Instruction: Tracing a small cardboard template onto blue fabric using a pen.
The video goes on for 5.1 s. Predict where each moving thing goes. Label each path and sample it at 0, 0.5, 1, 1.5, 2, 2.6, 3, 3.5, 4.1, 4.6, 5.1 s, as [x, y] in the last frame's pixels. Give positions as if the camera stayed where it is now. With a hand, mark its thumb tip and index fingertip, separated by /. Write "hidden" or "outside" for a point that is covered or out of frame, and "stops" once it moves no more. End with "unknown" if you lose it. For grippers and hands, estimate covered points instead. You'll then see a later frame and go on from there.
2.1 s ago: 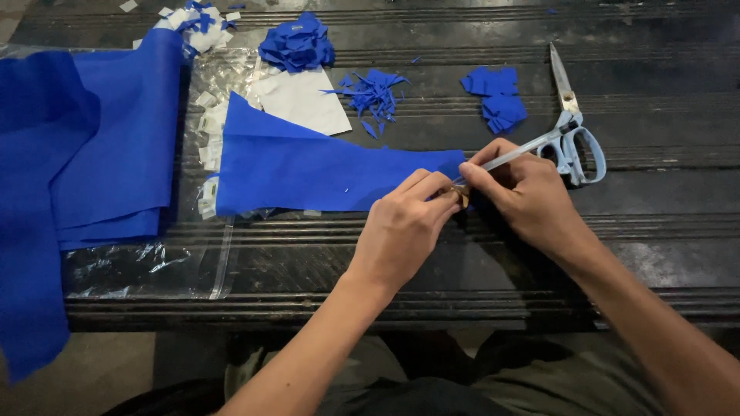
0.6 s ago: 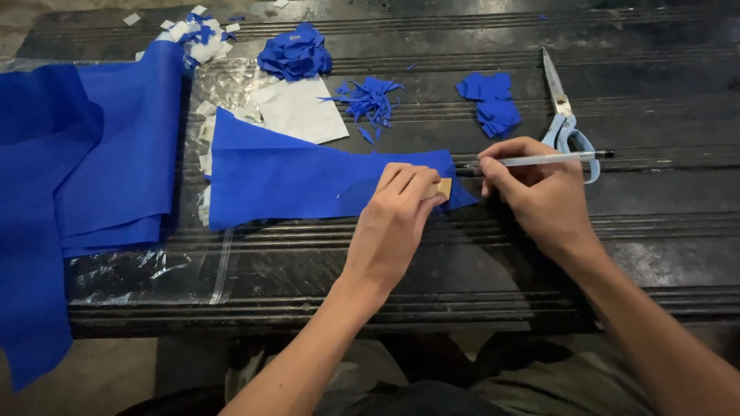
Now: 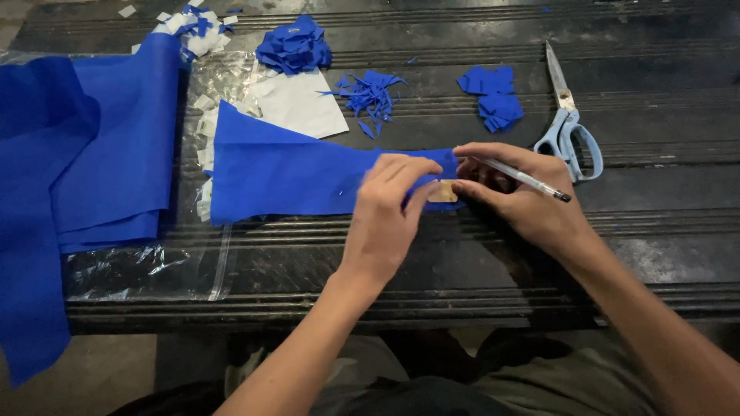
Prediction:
clear ballpoint pen: [518, 176] [523, 175] [524, 175] [523, 175] [522, 175] [522, 174] [522, 171] [525, 169] [503, 136] [500, 140] [499, 142]
left hand: [436, 184]/[440, 172] [434, 192]/[430, 187] [435, 191]/[431, 188] [433, 193]/[429, 188] [435, 192]/[429, 190] [434, 193]/[428, 190] [433, 191]/[430, 187] [451, 200]/[451, 203] [450, 200]/[450, 203] stops
right hand: [452, 186]/[456, 149] [455, 186]/[457, 155] [455, 186]/[457, 155] [455, 187]/[458, 156] [456, 187]/[456, 155] [455, 190]/[457, 157] [453, 186]/[455, 154] [465, 168]/[458, 141] [460, 162]/[454, 165] [454, 162]/[451, 169] [453, 165]/[452, 175]

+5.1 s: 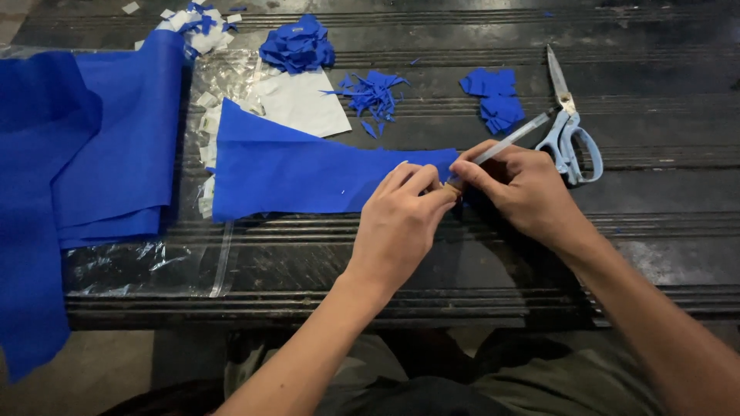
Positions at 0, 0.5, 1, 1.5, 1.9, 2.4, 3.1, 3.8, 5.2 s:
clear ballpoint pen: [502, 144] [519, 138] [504, 145] [515, 137] [517, 140] [500, 146] [499, 146] [498, 146] [476, 128]
right hand: [455, 166]/[454, 176] [471, 162]/[475, 166] [461, 164]/[455, 166] [466, 162]/[464, 166] [467, 159]/[463, 165] [448, 166]/[449, 170] [448, 169]/[444, 167] [450, 167]/[445, 172] [441, 165]/[443, 168]

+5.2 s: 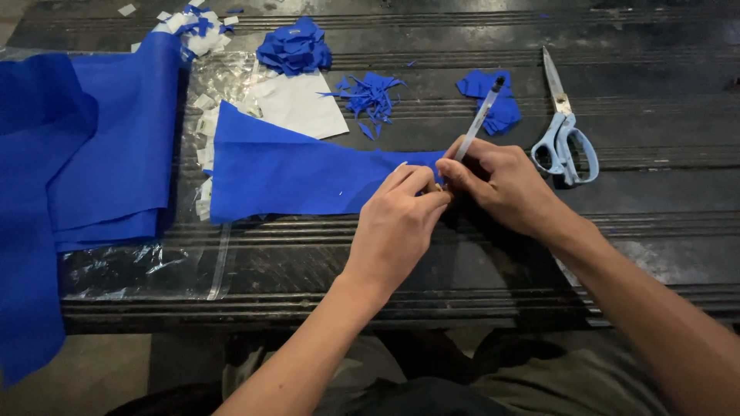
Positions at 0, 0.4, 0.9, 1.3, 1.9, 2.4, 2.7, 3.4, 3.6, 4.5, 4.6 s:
clear ballpoint pen: [473, 131] [477, 133] [479, 131] [480, 129] [511, 156] [503, 146] [474, 133] [463, 134] [462, 128] [476, 133] [479, 131]
left hand: [441, 196]/[446, 198] [441, 199]/[445, 201] [441, 199]/[445, 203] [442, 199]/[447, 201] [445, 203]/[450, 199] [454, 219]/[453, 204] [454, 218]/[452, 205] [449, 221]/[450, 208] [447, 219]/[449, 206] stops
right hand: [439, 167]/[441, 170] [443, 164]/[441, 164] [442, 165]/[439, 165] [443, 163]/[447, 170] [456, 170]/[454, 169] [456, 162]/[451, 170] [434, 163]/[431, 171] [427, 168]/[428, 176] [428, 163]/[431, 176] [433, 165]/[432, 170] [436, 159]/[436, 168]

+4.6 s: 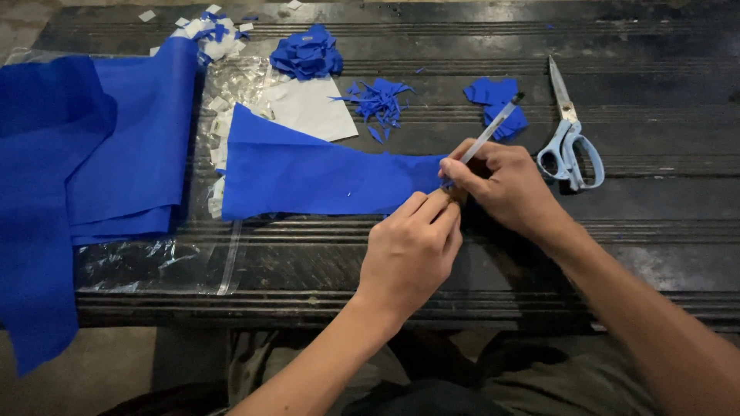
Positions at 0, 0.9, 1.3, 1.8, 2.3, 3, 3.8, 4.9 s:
clear ballpoint pen: [483, 138] [488, 128] [474, 140] [469, 145] [471, 141] [500, 207] [529, 213] [468, 248]
small cardboard template: [452, 193] [454, 195] [447, 195] [446, 196] [446, 194] [458, 198] [447, 199] [437, 203]
left hand: [453, 217]/[454, 209] [452, 219]/[454, 209] [451, 220]/[455, 211] [449, 222]/[451, 213] [451, 220]/[453, 212] [446, 208]/[455, 206] [445, 196]/[451, 182] [446, 200]/[448, 179]
right hand: [442, 164]/[441, 173] [445, 155]/[443, 161] [431, 170]/[431, 174] [429, 174]/[428, 178] [430, 171]/[429, 172] [459, 193]/[469, 172] [474, 184]/[472, 165] [430, 226]/[436, 222]

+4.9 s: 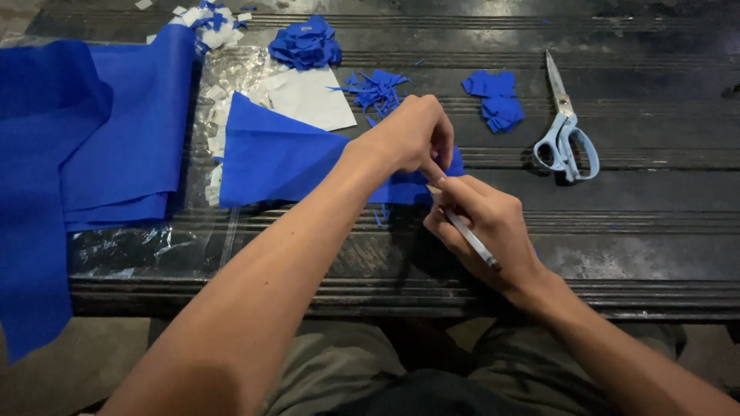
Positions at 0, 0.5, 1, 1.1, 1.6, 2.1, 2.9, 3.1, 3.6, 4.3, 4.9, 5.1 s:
clear ballpoint pen: [467, 233] [472, 232] [469, 237] [480, 240] [477, 230] [484, 233] [542, 203] [543, 195] [532, 200] [542, 190] [568, 185] [576, 184]
small cardboard template: [436, 191] [437, 189] [436, 192] [439, 191] [435, 190] [437, 191] [451, 191] [456, 188] [460, 177] [427, 178] [434, 181] [434, 182]
tapered blue fabric strip: [319, 165] [319, 165] [319, 165] [319, 165] [319, 165] [319, 165] [319, 165] [319, 165] [342, 167] stops
left hand: [445, 188]/[447, 167] [447, 187]/[450, 174] [445, 188]/[449, 172] [450, 190]/[450, 173] [445, 189]/[447, 175] [446, 192]/[447, 176] [448, 185]/[453, 177] [453, 197]/[455, 181] [456, 184]/[456, 165] [434, 189]/[428, 174] [439, 192]/[437, 178] [438, 194]/[436, 179]
right hand: [429, 212]/[435, 207] [433, 211]/[448, 214] [431, 212]/[440, 213] [442, 209]/[458, 218] [439, 207]/[445, 209] [442, 198]/[456, 209] [517, 149]/[494, 155] [516, 146]/[497, 154] [493, 185]/[493, 162] [516, 164]/[498, 142] [537, 155]/[519, 126] [532, 155]/[516, 139]

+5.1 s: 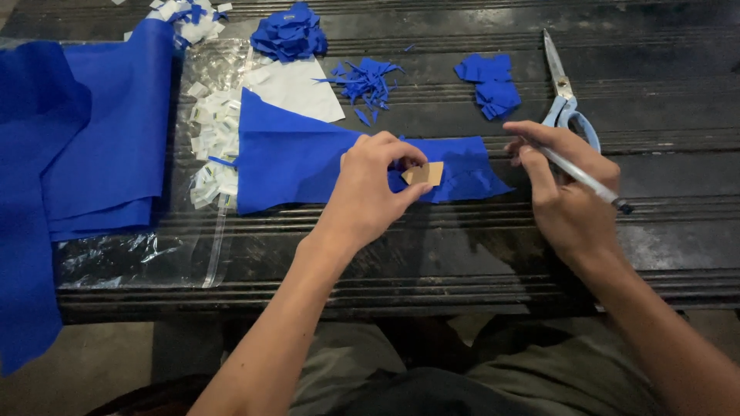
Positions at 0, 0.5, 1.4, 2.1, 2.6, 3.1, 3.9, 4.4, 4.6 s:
clear ballpoint pen: [572, 172] [526, 188] [526, 189] [527, 188] [526, 189] [524, 190] [523, 189] [511, 194] [512, 193]
small cardboard template: [424, 174] [424, 179] [430, 183] [432, 184] [428, 186] [430, 186] stops
left hand: [429, 187]/[427, 172] [426, 188]/[430, 174] [427, 189]/[439, 177] [420, 192]/[440, 177] [421, 192]/[433, 179] [425, 182]/[435, 175] [424, 184]/[439, 181] stops
right hand: [525, 143]/[508, 126] [471, 183]/[467, 155] [471, 185]/[469, 154] [472, 183]/[470, 153] [473, 183]/[470, 153] [475, 178]/[468, 156] [474, 179]/[466, 153] [446, 183]/[448, 162] [446, 186]/[449, 162]

